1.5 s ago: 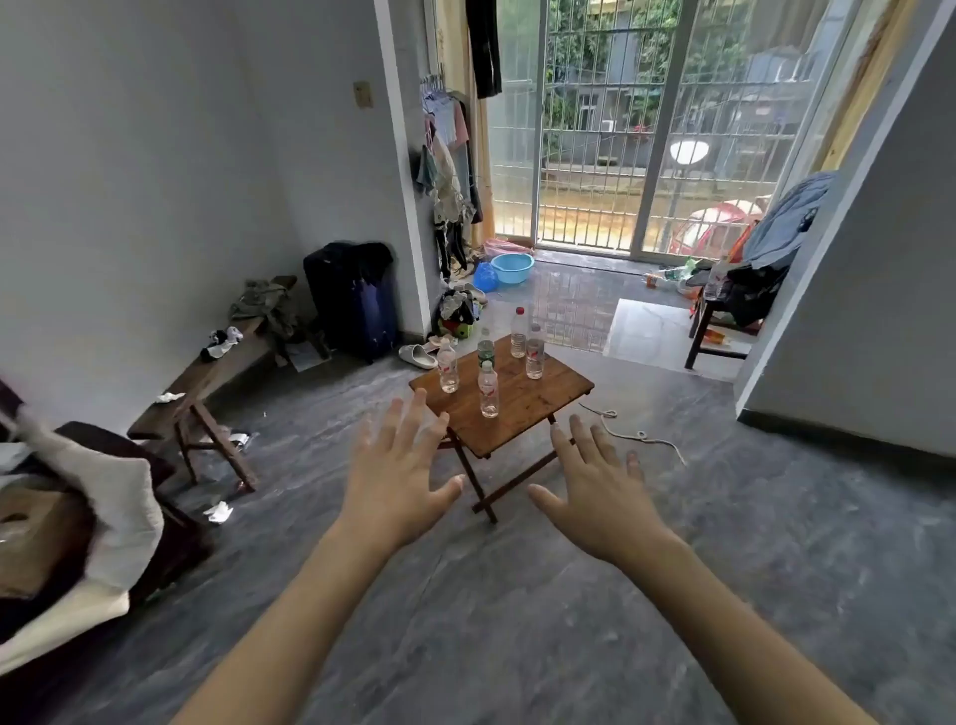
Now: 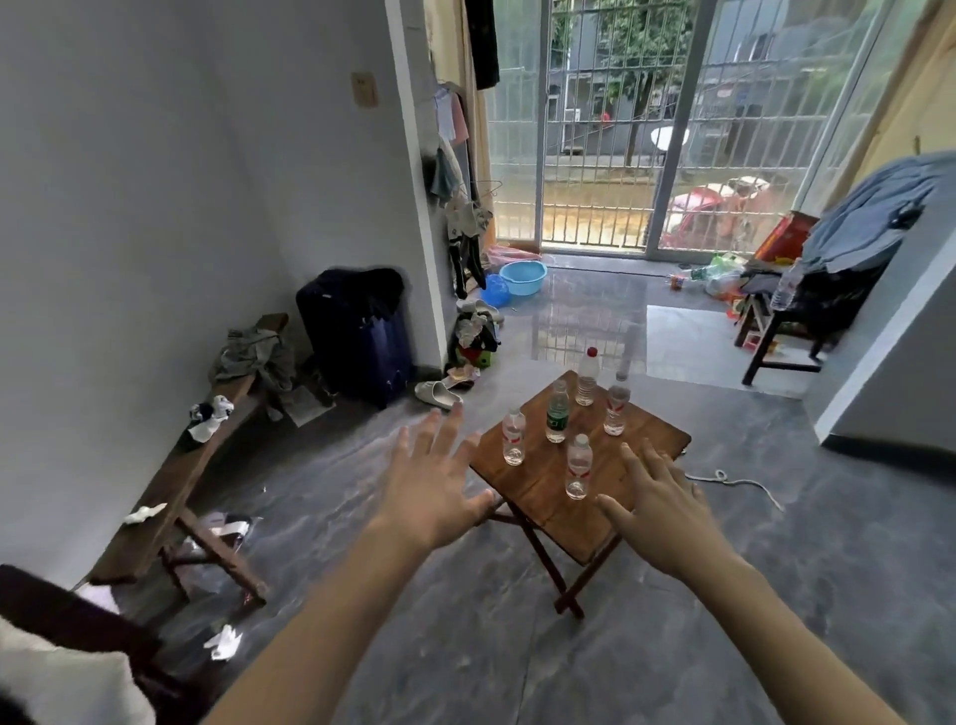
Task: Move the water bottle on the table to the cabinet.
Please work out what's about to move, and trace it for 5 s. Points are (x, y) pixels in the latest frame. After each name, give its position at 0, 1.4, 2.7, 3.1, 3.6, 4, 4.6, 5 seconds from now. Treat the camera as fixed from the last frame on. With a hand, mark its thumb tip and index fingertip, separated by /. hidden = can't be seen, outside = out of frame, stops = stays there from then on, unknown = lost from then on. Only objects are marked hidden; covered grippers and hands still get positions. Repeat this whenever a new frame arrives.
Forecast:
clear water bottle with white cap and red label: (578, 468) (578, 468) (614, 388) (721, 302) outside hidden hidden hidden
left hand: (500, 482)/(482, 417) (562, 401)/(572, 381) (613, 395)/(626, 366) (714, 306)/(755, 269) outside unknown
right hand: (597, 489)/(624, 437) (590, 413)/(624, 398) (615, 441)/(617, 435) (742, 390)/(705, 384) outside unknown

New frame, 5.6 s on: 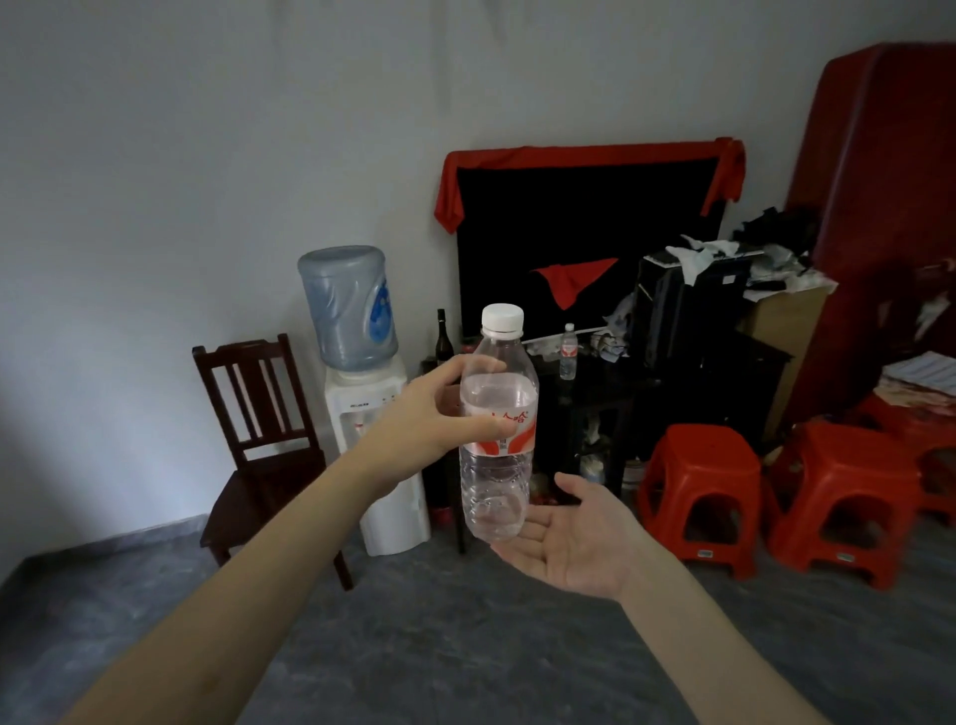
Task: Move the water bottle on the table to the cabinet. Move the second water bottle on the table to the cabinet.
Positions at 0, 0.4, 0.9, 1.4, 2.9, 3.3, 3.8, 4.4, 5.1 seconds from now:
clear water bottle with white cap and red label: (497, 425) (568, 349) (539, 308) (503, 285) (509, 340) (514, 343) stops
left hand: (512, 428)/(507, 370) (575, 350)/(563, 317) (541, 311)/(538, 289) (506, 287)/(503, 273) (514, 343)/(504, 337) (518, 348)/(512, 341) (509, 326)/(494, 315) (484, 326)/(457, 322) (460, 364)/(420, 356)
right hand: (549, 477)/(494, 524) (593, 401)/(554, 439) (562, 361)/(537, 377) (531, 332)/(509, 346) (526, 362)/(521, 375) (525, 360)/(523, 370) (525, 324)/(527, 324) (505, 322)/(504, 302) (464, 352)/(442, 333)

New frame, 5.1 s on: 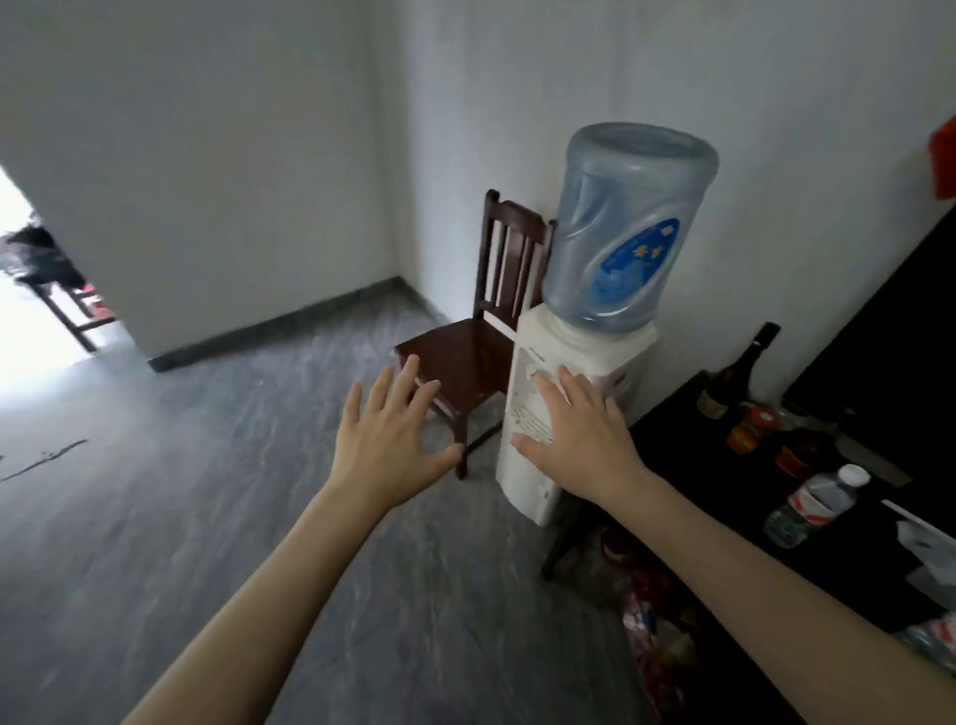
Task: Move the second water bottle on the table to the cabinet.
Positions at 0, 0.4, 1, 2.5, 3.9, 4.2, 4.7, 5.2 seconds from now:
left hand: (465, 441)/(437, 371) (148, 609)/(65, 536) unknown
right hand: (513, 430)/(541, 366) (207, 568)/(225, 470) outside unknown

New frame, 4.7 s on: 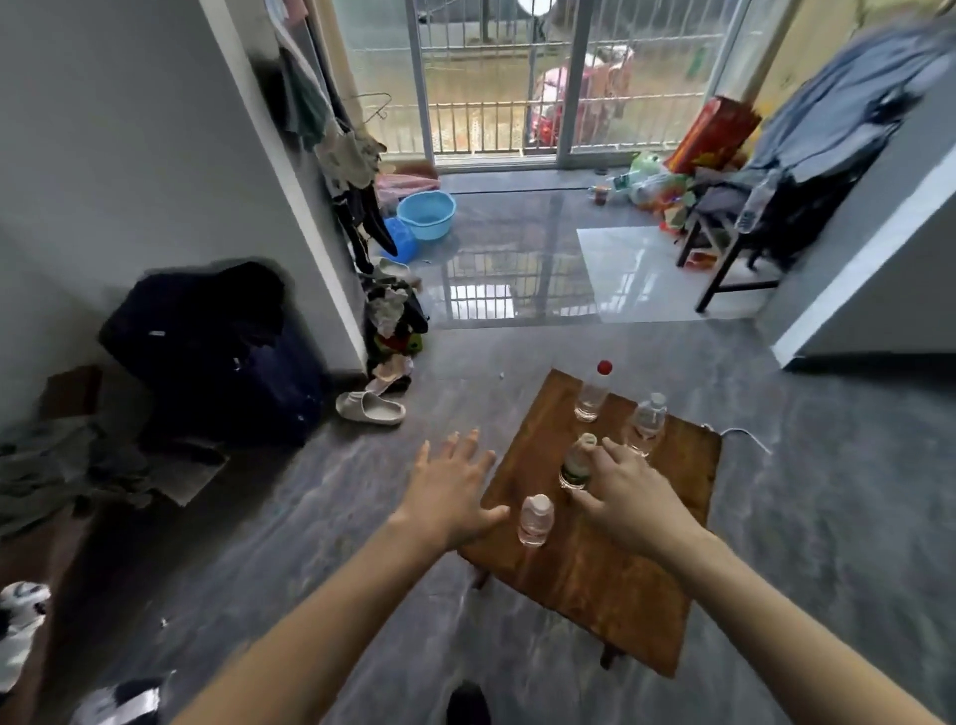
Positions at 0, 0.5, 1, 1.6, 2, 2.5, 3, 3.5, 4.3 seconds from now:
clear water bottle with white cap and red label: (535, 520) (535, 520) (539, 520) (576, 477) (710, 430) outside outside hidden hidden
left hand: (512, 507)/(495, 444) (522, 521)/(505, 475) (541, 543)/(535, 499) (581, 496)/(574, 457) (719, 456)/(718, 402) outside unknown
right hand: (570, 489)/(587, 441) (572, 524)/(587, 491) (556, 543)/(568, 515) (579, 517)/(564, 518) (702, 490)/(664, 489) outside/(941, 467) outside unknown

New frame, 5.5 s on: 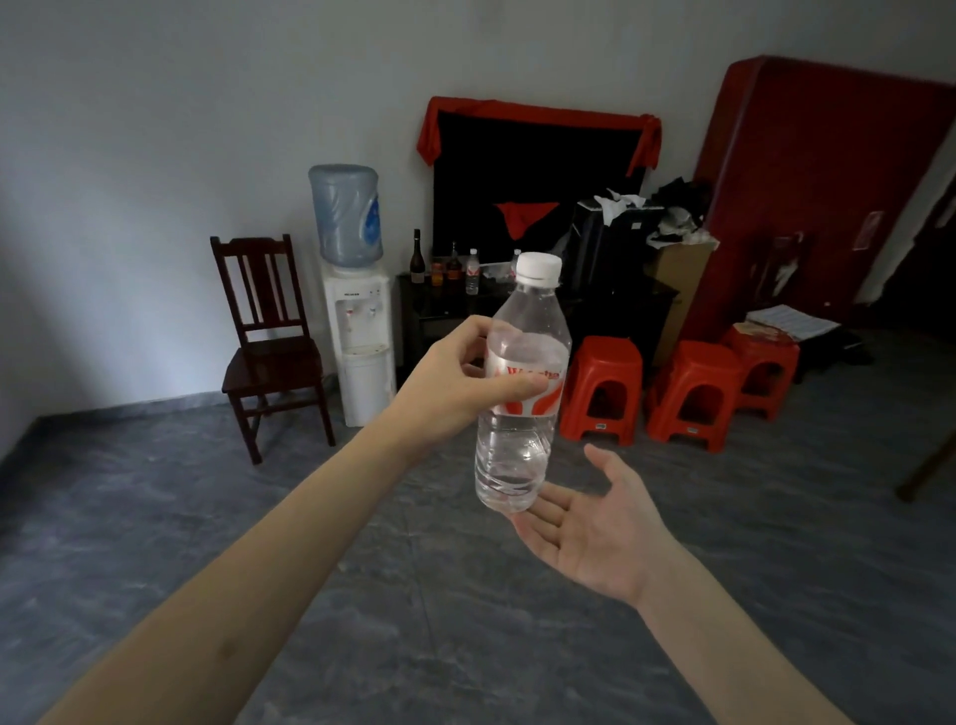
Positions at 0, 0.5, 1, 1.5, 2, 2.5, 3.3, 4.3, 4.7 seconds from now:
clear water bottle with white cap and red label: (523, 386) (535, 295) (531, 235) (476, 212) (458, 201) (463, 193) (445, 199) (435, 264) (439, 266)
left hand: (552, 382)/(524, 343) (547, 284)/(534, 270) (540, 223)/(529, 218) (479, 205)/(475, 198) (460, 191)/(458, 189) (463, 189)/(462, 185) (447, 198)/(444, 191) (436, 264)/(431, 259) (440, 267)/(436, 260)
right hand: (578, 445)/(510, 486) (570, 343)/(525, 375) (554, 279)/(523, 304) (495, 247)/(474, 263) (475, 237)/(458, 249) (478, 222)/(463, 233) (458, 231)/(447, 238) (450, 284)/(444, 289) (449, 288)/(445, 287)

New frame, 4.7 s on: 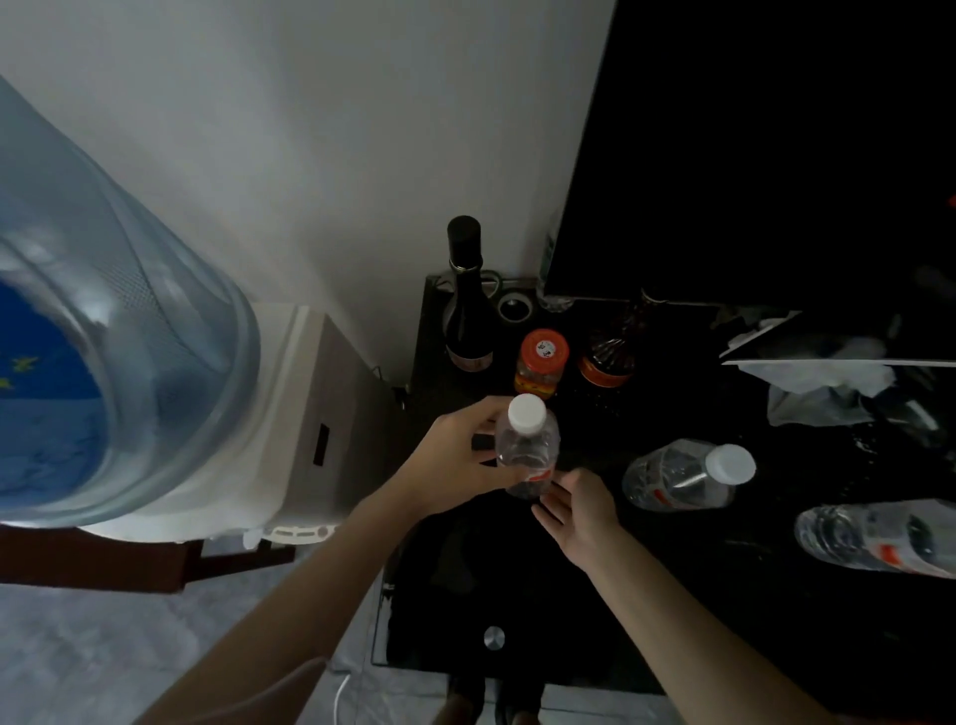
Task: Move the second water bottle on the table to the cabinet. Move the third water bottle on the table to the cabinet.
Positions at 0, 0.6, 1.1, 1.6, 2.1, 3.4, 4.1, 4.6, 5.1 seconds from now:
clear water bottle with white cap and red label: (527, 445) (530, 468) (530, 468) (530, 468) (530, 468) hidden hidden hidden hidden
left hand: (526, 472)/(526, 405) (498, 511)/(489, 389) (526, 567)/(480, 418) outside unknown
right hand: (557, 481)/(543, 476) (566, 503)/(556, 501) (628, 569)/(630, 492) outside unknown

